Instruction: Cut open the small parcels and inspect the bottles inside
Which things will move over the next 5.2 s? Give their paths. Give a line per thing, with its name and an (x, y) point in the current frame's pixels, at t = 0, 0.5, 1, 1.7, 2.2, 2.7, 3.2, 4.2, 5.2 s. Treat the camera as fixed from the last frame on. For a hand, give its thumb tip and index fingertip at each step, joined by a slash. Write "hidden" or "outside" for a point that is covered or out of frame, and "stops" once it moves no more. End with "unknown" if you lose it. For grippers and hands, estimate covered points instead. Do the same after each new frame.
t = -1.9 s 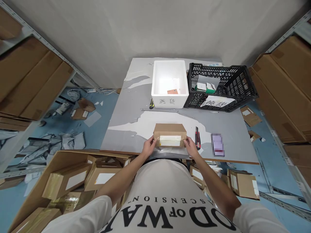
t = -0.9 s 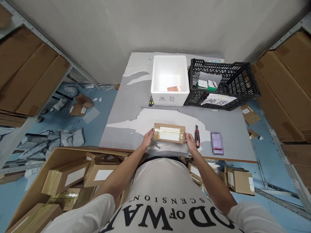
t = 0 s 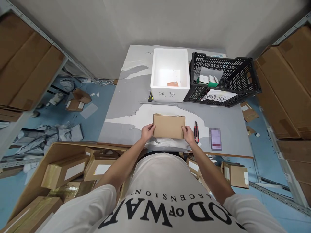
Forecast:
red and black utility knife: (196, 132) (196, 132) (196, 132) (196, 132) (196, 132) (196, 129) (196, 132) (165, 121) (164, 123)
left hand: (155, 126)/(155, 124) (158, 130)/(156, 123) (155, 136)/(156, 131) (156, 129)/(154, 124) (157, 126)/(155, 122) (157, 128)/(152, 122) (163, 137)/(163, 132) (166, 138)/(166, 128) (162, 134)/(166, 131)
right hand: (182, 127)/(182, 130) (181, 126)/(182, 131) (182, 139)/(181, 134) (183, 130)/(182, 130) (182, 125)/(182, 127) (193, 130)/(193, 129) (194, 135)/(197, 132) (170, 124)/(163, 120) (171, 124)/(161, 121)

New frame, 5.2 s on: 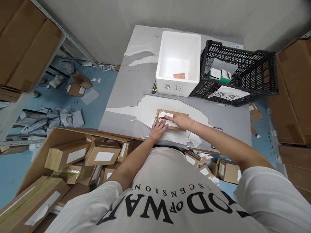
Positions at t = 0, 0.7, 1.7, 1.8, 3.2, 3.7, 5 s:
red and black utility knife: (168, 118) (193, 124) (198, 131) (196, 131) (193, 143) (202, 142) (181, 100)
left hand: (164, 129)/(169, 126) (164, 129)/(169, 126) (169, 131)/(170, 113) (169, 132)/(171, 112) (170, 131)/(171, 113) (170, 124)/(170, 110) (160, 123)/(162, 125)
right hand: (175, 120)/(165, 116) (200, 127)/(189, 122) (198, 134)/(200, 126) (197, 133)/(198, 127) (194, 148)/(194, 140) (200, 147)/(201, 141) (178, 100)/(180, 100)

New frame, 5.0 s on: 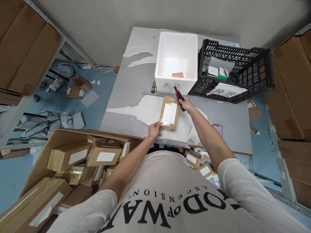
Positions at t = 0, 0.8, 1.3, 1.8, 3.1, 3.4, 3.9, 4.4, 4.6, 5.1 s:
red and black utility knife: (179, 98) (186, 129) (194, 119) (189, 103) (192, 123) (192, 127) (193, 133) (196, 129) (197, 127) (193, 126)
left hand: (160, 121)/(162, 123) (168, 99)/(168, 95) (161, 100)/(161, 97) unknown
right hand: (177, 98)/(179, 98) (183, 132)/(182, 131) (190, 122)/(189, 123) (187, 106)/(188, 107) (192, 128)/(190, 126) (193, 132)/(191, 131) (194, 138)/(192, 137) unknown

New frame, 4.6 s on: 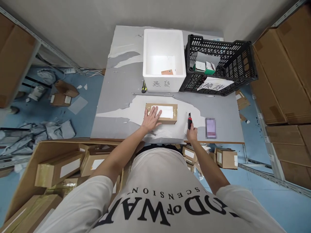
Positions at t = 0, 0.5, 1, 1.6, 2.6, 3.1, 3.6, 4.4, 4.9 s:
red and black utility knife: (190, 123) (185, 122) (182, 123) stops
left hand: (162, 124)/(161, 111) (162, 127)/(162, 116) (162, 133)/(162, 119) (157, 132)/(161, 119) (148, 118)/(149, 105) (149, 114)/(152, 109) (157, 118)/(152, 114) (157, 126)/(145, 108) (157, 126)/(146, 107)
right hand: (189, 130)/(193, 124) (185, 122)/(190, 116) (165, 113)/(162, 106) (168, 100)/(168, 98) (166, 119)/(162, 118) (164, 123)/(160, 119) (169, 115)/(170, 116) (167, 122)/(178, 111) (159, 116)/(160, 110)

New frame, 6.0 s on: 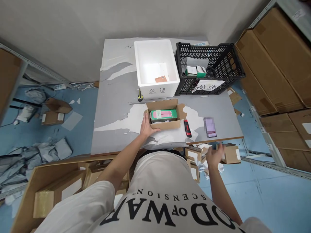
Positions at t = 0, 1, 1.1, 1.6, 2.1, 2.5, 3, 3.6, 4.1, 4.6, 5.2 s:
small brown cardboard parcel: (164, 116) (164, 117) (163, 116) (154, 105) (157, 107) (155, 105) stops
green product box: (164, 115) (167, 116) (161, 115) (180, 109) (173, 126) (170, 126) (168, 126) (170, 126) (171, 126) (170, 127) (174, 129)
cream bottle with pale blue cap: hidden hidden hidden hidden hidden hidden hidden (171, 124) (172, 124) (172, 124) (181, 108)
left hand: (160, 130)/(147, 113) (159, 130)/(148, 114) (158, 128)/(146, 113) (154, 118)/(138, 106) (155, 120)/(143, 110) (170, 133)/(172, 127) (168, 129)/(167, 131) (171, 131)/(170, 134) (173, 132)/(173, 135) (171, 132)/(170, 135) (171, 135)/(173, 131)
right hand: (210, 146)/(216, 139) (156, 120)/(151, 116) (157, 119)/(153, 114) (181, 119)/(188, 113) (172, 131)/(174, 128) (173, 133)/(172, 128) (175, 132)/(176, 129) (177, 127)/(174, 122) (175, 128)/(172, 127) (177, 130)/(172, 123) (193, 100)/(191, 88)

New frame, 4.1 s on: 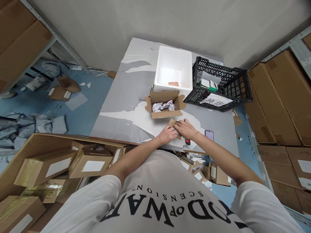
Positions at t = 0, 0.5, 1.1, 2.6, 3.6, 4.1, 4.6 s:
cream bottle with pale blue cap: (177, 126) (178, 126) (193, 111) (179, 118) (185, 119) (185, 119) (187, 122)
left hand: (176, 135)/(175, 137) (174, 134)/(172, 137) (174, 136)/(176, 134) (180, 129)/(172, 113) (175, 130)/(178, 127) (184, 137)/(173, 127) (176, 134)/(181, 132)
right hand: (179, 131)/(176, 129) (181, 132)/(178, 125) (206, 106)/(207, 96) (179, 126)/(187, 121) (193, 121)/(192, 118) (193, 114)/(196, 112) (199, 115)/(195, 112)

